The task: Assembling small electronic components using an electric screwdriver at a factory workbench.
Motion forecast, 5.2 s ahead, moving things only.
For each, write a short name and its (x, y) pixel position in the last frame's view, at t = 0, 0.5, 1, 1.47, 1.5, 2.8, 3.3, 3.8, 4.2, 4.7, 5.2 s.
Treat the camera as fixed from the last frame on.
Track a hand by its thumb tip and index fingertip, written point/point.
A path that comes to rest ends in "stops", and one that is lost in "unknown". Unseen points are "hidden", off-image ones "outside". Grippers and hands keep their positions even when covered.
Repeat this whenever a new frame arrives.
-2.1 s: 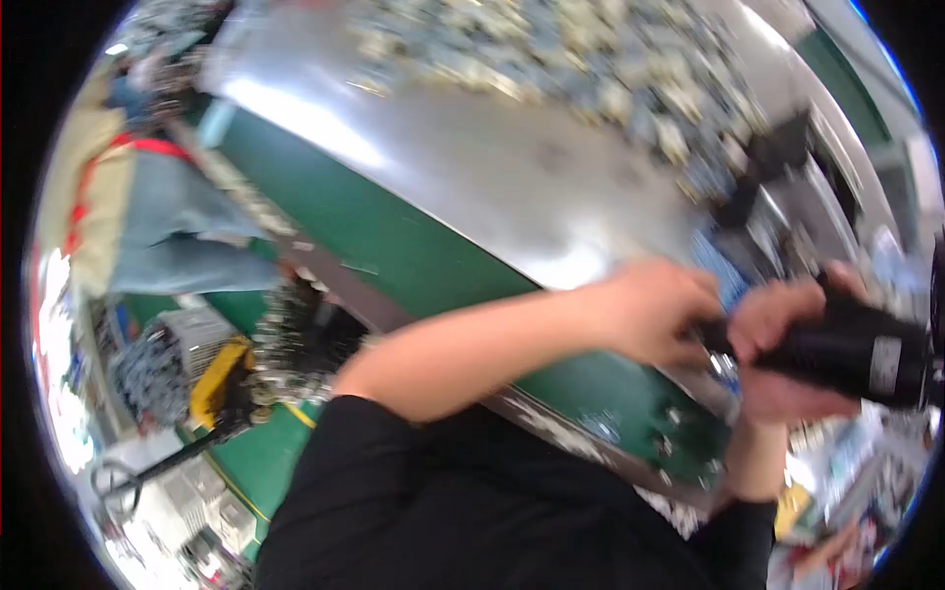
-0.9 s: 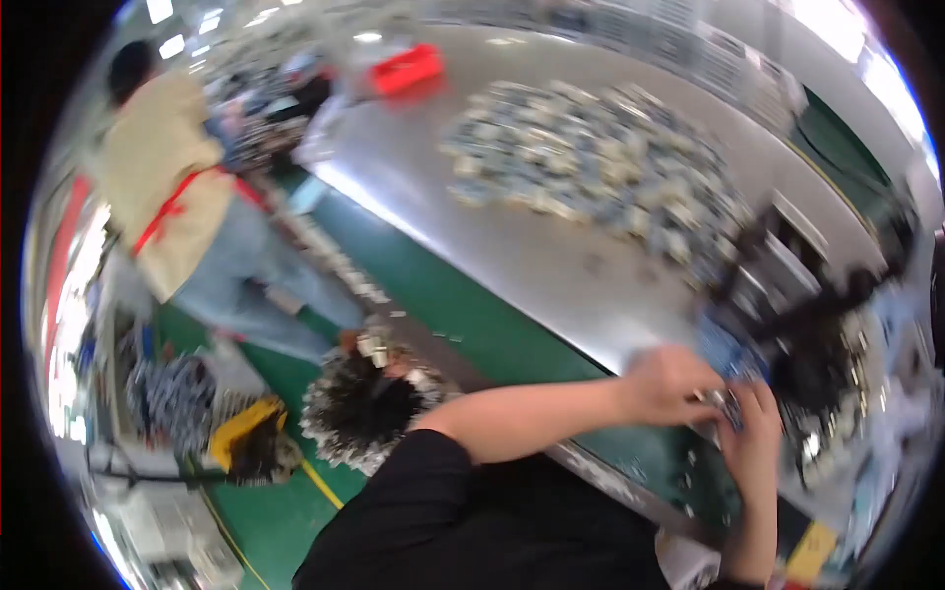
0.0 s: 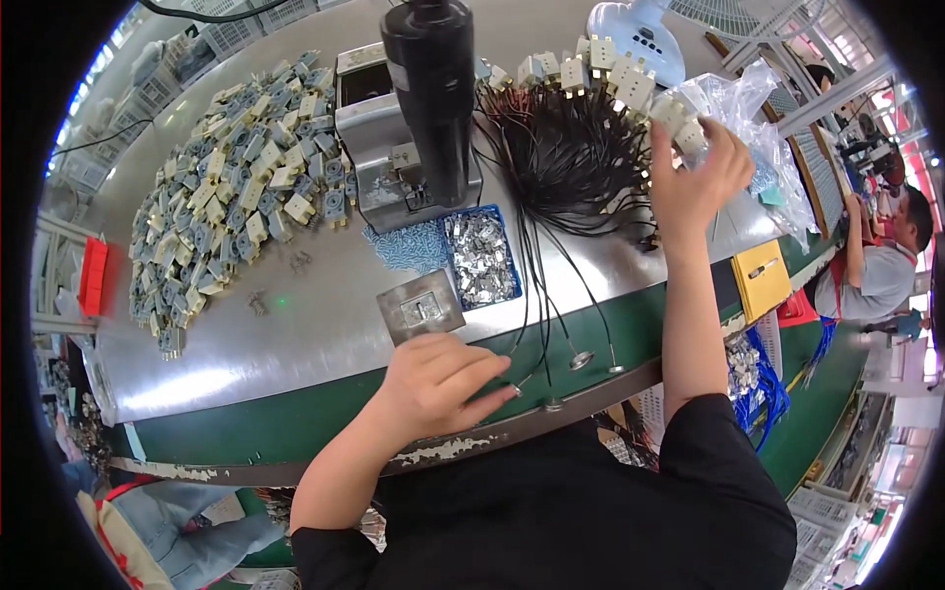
assembled cream thermostat with black lead: (688, 137) (658, 112) stops
round metal capsule with black lead: (515, 389) (510, 388) (429, 318) (407, 322) (405, 323) (446, 307) (469, 321) (445, 292) (444, 268) (531, 255) (508, 263)
round metal capsule with black lead: (580, 360) (598, 352) (503, 379) stops
small metal bracket: hidden hidden hidden hidden hidden (516, 289) (476, 323) (453, 296) hidden hidden hidden
left hand: (508, 387)/(504, 364) (505, 393)/(497, 375) (448, 348)/(423, 283) (425, 328)/(418, 311) (424, 327)/(416, 312) (450, 321)/(457, 287) (481, 346)/(475, 319) (417, 293)/(449, 286) (443, 276)/(438, 257) (350, 231)/(321, 219) (271, 228)/(259, 238)
right hand: (669, 121)/(709, 119) (554, 301)/(551, 286) (472, 296)/(471, 285) (451, 312)/(444, 299) (452, 311)/(443, 298) (462, 325)/(473, 303) (472, 324)/(492, 301) (471, 283)/(447, 274) (487, 275)/(456, 258) (516, 284)/(497, 257) (505, 270)/(499, 263)

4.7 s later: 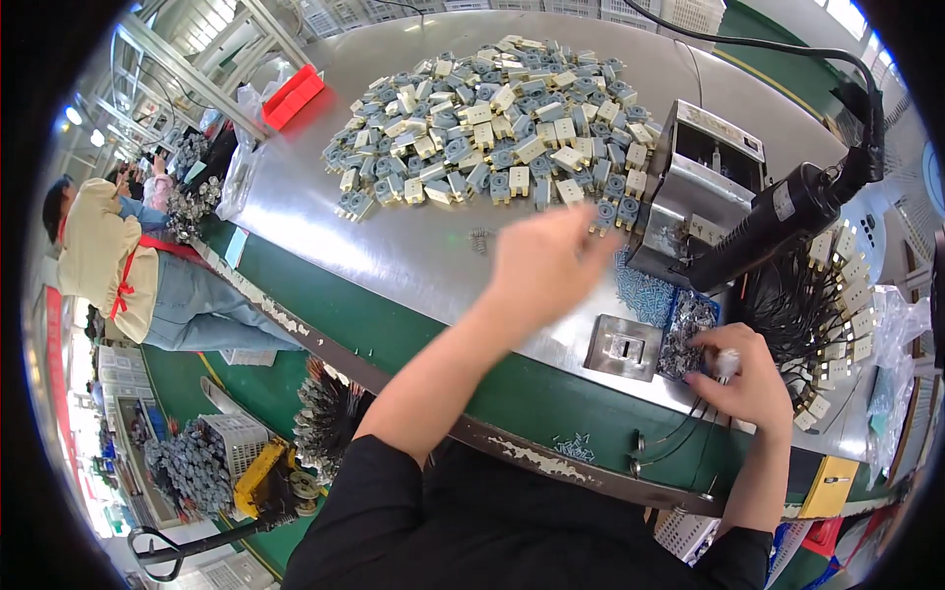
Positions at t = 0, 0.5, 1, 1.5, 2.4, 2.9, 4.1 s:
round metal capsule with black lead: (725, 363) (704, 356) (724, 344) (711, 364) (711, 361) (718, 364) (708, 365)
gray and cream switch housing: (543, 192) (534, 189) (606, 319) (596, 330) (630, 346) stops
left hand: (615, 248)/(593, 218) (534, 190)/(514, 188) (603, 355)/(607, 283) (600, 335)/(603, 323) (619, 361)/(624, 346) (581, 256)/(575, 235) (584, 299)/(574, 283)
right hand: (700, 377)/(700, 347) (699, 360)/(698, 352) (705, 334)/(711, 333) (702, 360)/(715, 351) (707, 360)/(696, 341) (710, 369)/(702, 357) (708, 373)/(697, 364)

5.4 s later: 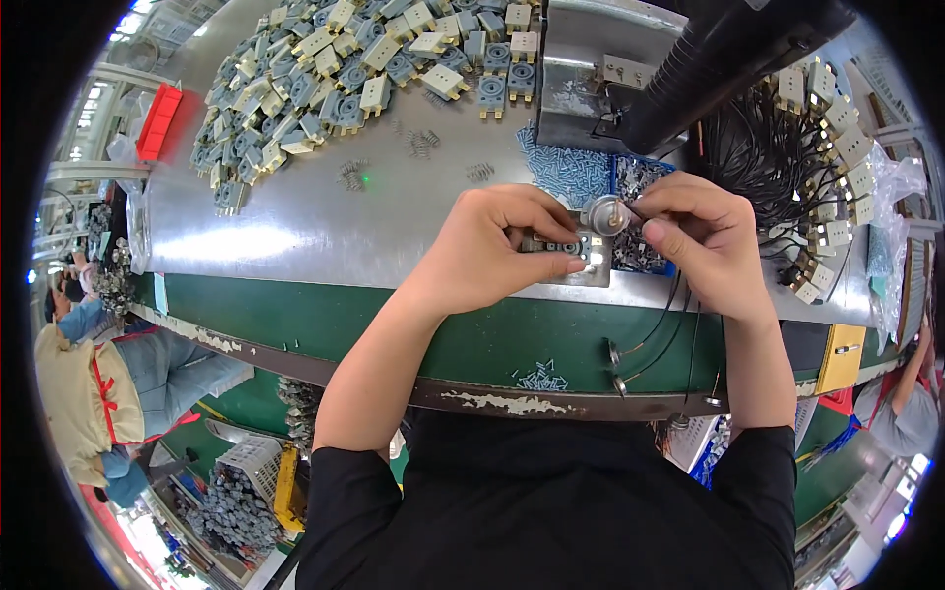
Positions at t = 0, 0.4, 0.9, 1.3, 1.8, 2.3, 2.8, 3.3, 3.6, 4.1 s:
black electric screwdriver: (723, 66) (723, 66) (723, 66) (723, 66) (723, 66) (723, 66) (723, 66) (723, 66) (743, 54) (742, 4)
round metal capsule with black lead: (607, 215) (577, 237) (572, 247) (572, 247) (574, 248) (573, 244) (573, 243) (573, 248) stops
left hand: (570, 270)/(570, 240) (579, 273)/(574, 226) (575, 266)/(578, 230) (572, 270)/(583, 230) (569, 269)/(582, 231) (573, 264)/(582, 229) (575, 266)/(581, 228) (573, 264)/(588, 233) stops
right hand: (645, 224)/(634, 206) (624, 235)/(611, 221) (615, 250)/(603, 237) (617, 254)/(608, 241) (632, 234)/(617, 222) (623, 224)/(606, 209) (605, 228)/(586, 193) (680, 227)/(695, 175) (822, 83)/outside unknown

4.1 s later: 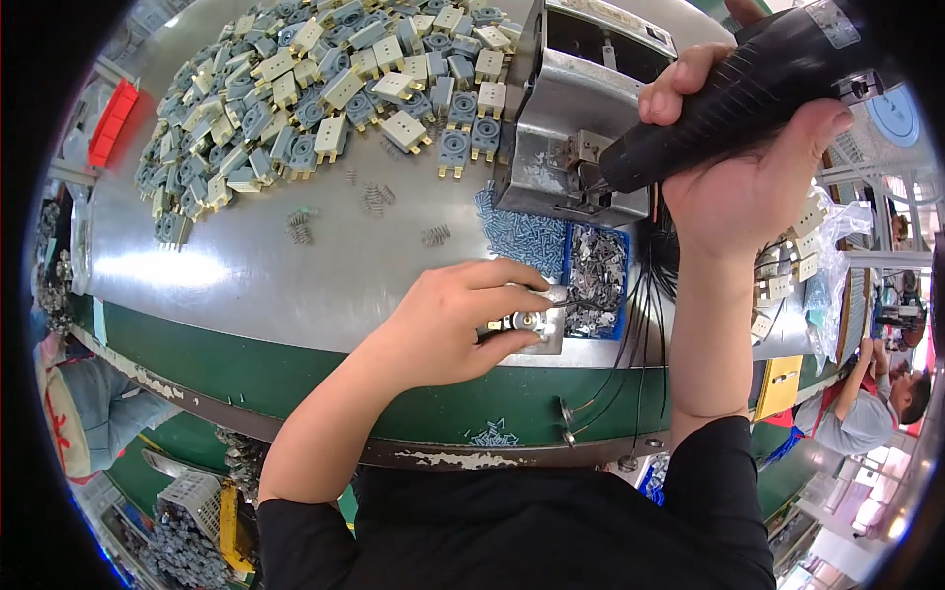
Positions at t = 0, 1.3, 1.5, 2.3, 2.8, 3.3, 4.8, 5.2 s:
black electric screwdriver: (738, 97) (736, 182) (724, 250) (678, 330) (684, 331) (779, 121) (600, 289) (625, 319)
right hand: (870, 163)/outside (904, 294)/(719, 32) (794, 313)/(724, 116) (788, 474)/(668, 245) (784, 474)/(682, 234) (897, 173)/(750, 30) (768, 463)/(568, 76) (776, 466)/(582, 179)

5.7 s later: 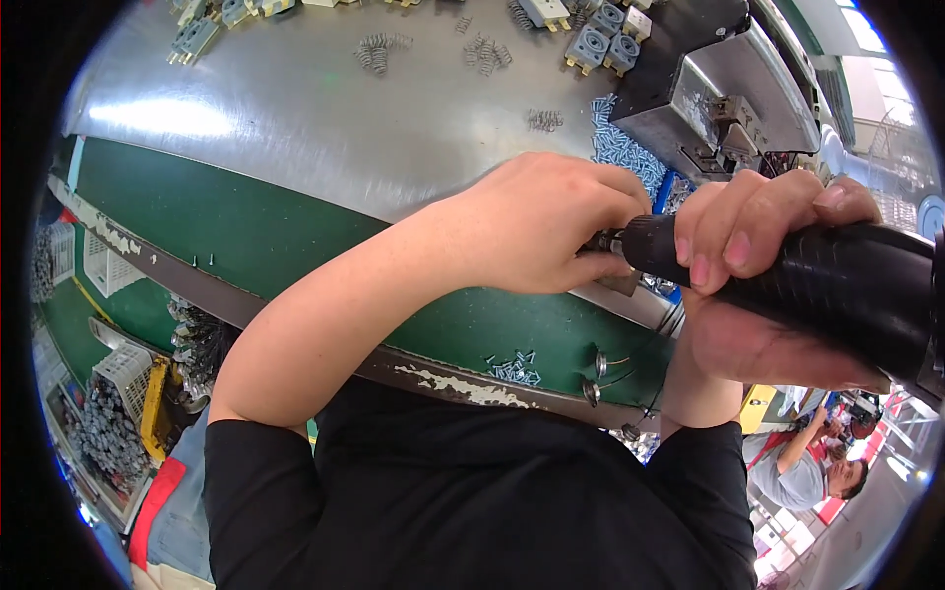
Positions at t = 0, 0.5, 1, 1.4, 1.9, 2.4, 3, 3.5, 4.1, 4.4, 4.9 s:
black electric screwdriver: (797, 280) (844, 183) (841, 169) stops
round metal capsule with black lead: (608, 240) (633, 258) (613, 283) hidden hidden hidden hidden hidden hidden hidden hidden
gray and cream switch housing: (601, 242) (624, 258) (593, 284) (825, 311) (850, 217) (873, 224) stops
round metal capsule with black lead: (600, 361) (600, 361) (600, 361) (600, 361) (607, 355) (617, 347) (584, 200) (618, 225) (652, 266) (676, 292) (681, 227)
small metal bracket: hidden hidden hidden hidden hidden hidden hidden hidden (719, 308) (694, 297) (679, 258)
left hand: (616, 271)/(620, 239) (615, 276)/(653, 245) (599, 298)/(617, 271) (597, 346)/(626, 313) (624, 366)/(644, 338) (645, 368)/(672, 348) (617, 239)/(612, 198) (633, 242)/(640, 208) (626, 288)/(651, 255) (657, 331)/(661, 299) (697, 229)/(692, 250)
right hand: (850, 456)/(845, 178) (917, 261)/(835, 101) (607, 323)/(630, 264) (813, 302)/(829, 303) (836, 205)/(867, 211) (863, 295)/(867, 283) (660, 254)/(658, 231) (689, 265)/(697, 252) (662, 300)/(701, 298) (696, 309)/(698, 282) (701, 221)/(697, 205)

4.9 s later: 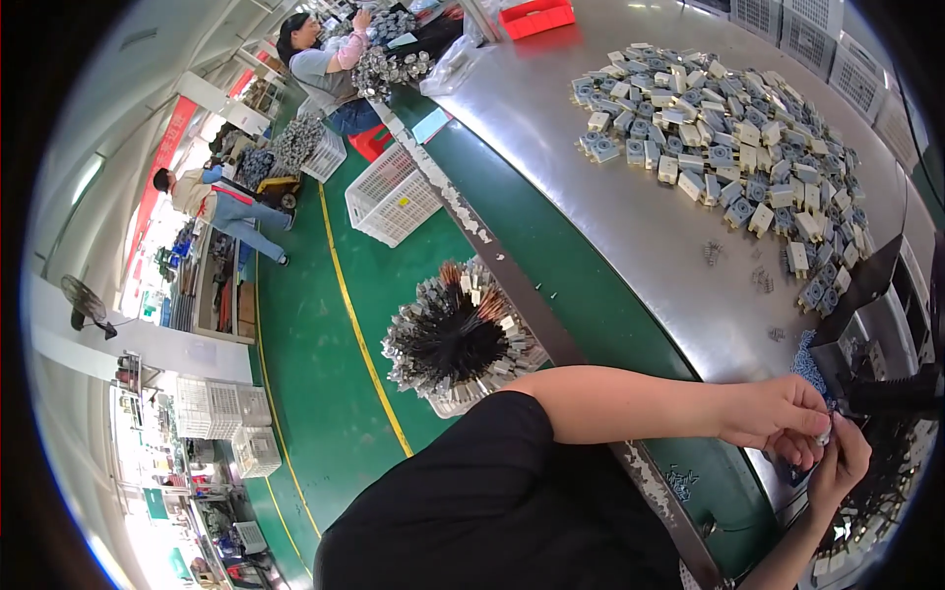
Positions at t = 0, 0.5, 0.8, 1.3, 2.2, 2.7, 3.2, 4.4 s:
round metal capsule with black lead: (821, 434) (806, 399) (805, 393) (798, 400) (816, 423) (819, 417) (835, 430) (831, 441)
gray and cream switch housing: hidden hidden hidden hidden (688, 230) (759, 385) (775, 421) (776, 424)
small metal bracket: (810, 442) (810, 414) (810, 398) (802, 407) (815, 425) (818, 419) (835, 432) (830, 443)
left hand: (826, 421)/(819, 439) (809, 411)/(812, 396) (799, 401)/(806, 391) (803, 409)/(809, 407) (690, 241)/(700, 225) (744, 398)/(786, 340) (761, 429)/(787, 415) (769, 344)/(776, 323)
right hand: (835, 437)/(837, 424) (809, 442)/(819, 396) (816, 432)/(821, 391) (810, 440)/(817, 400) (820, 444)/(826, 433) (820, 442)/(824, 430) (816, 440)/(824, 436) (816, 449)/(818, 438)

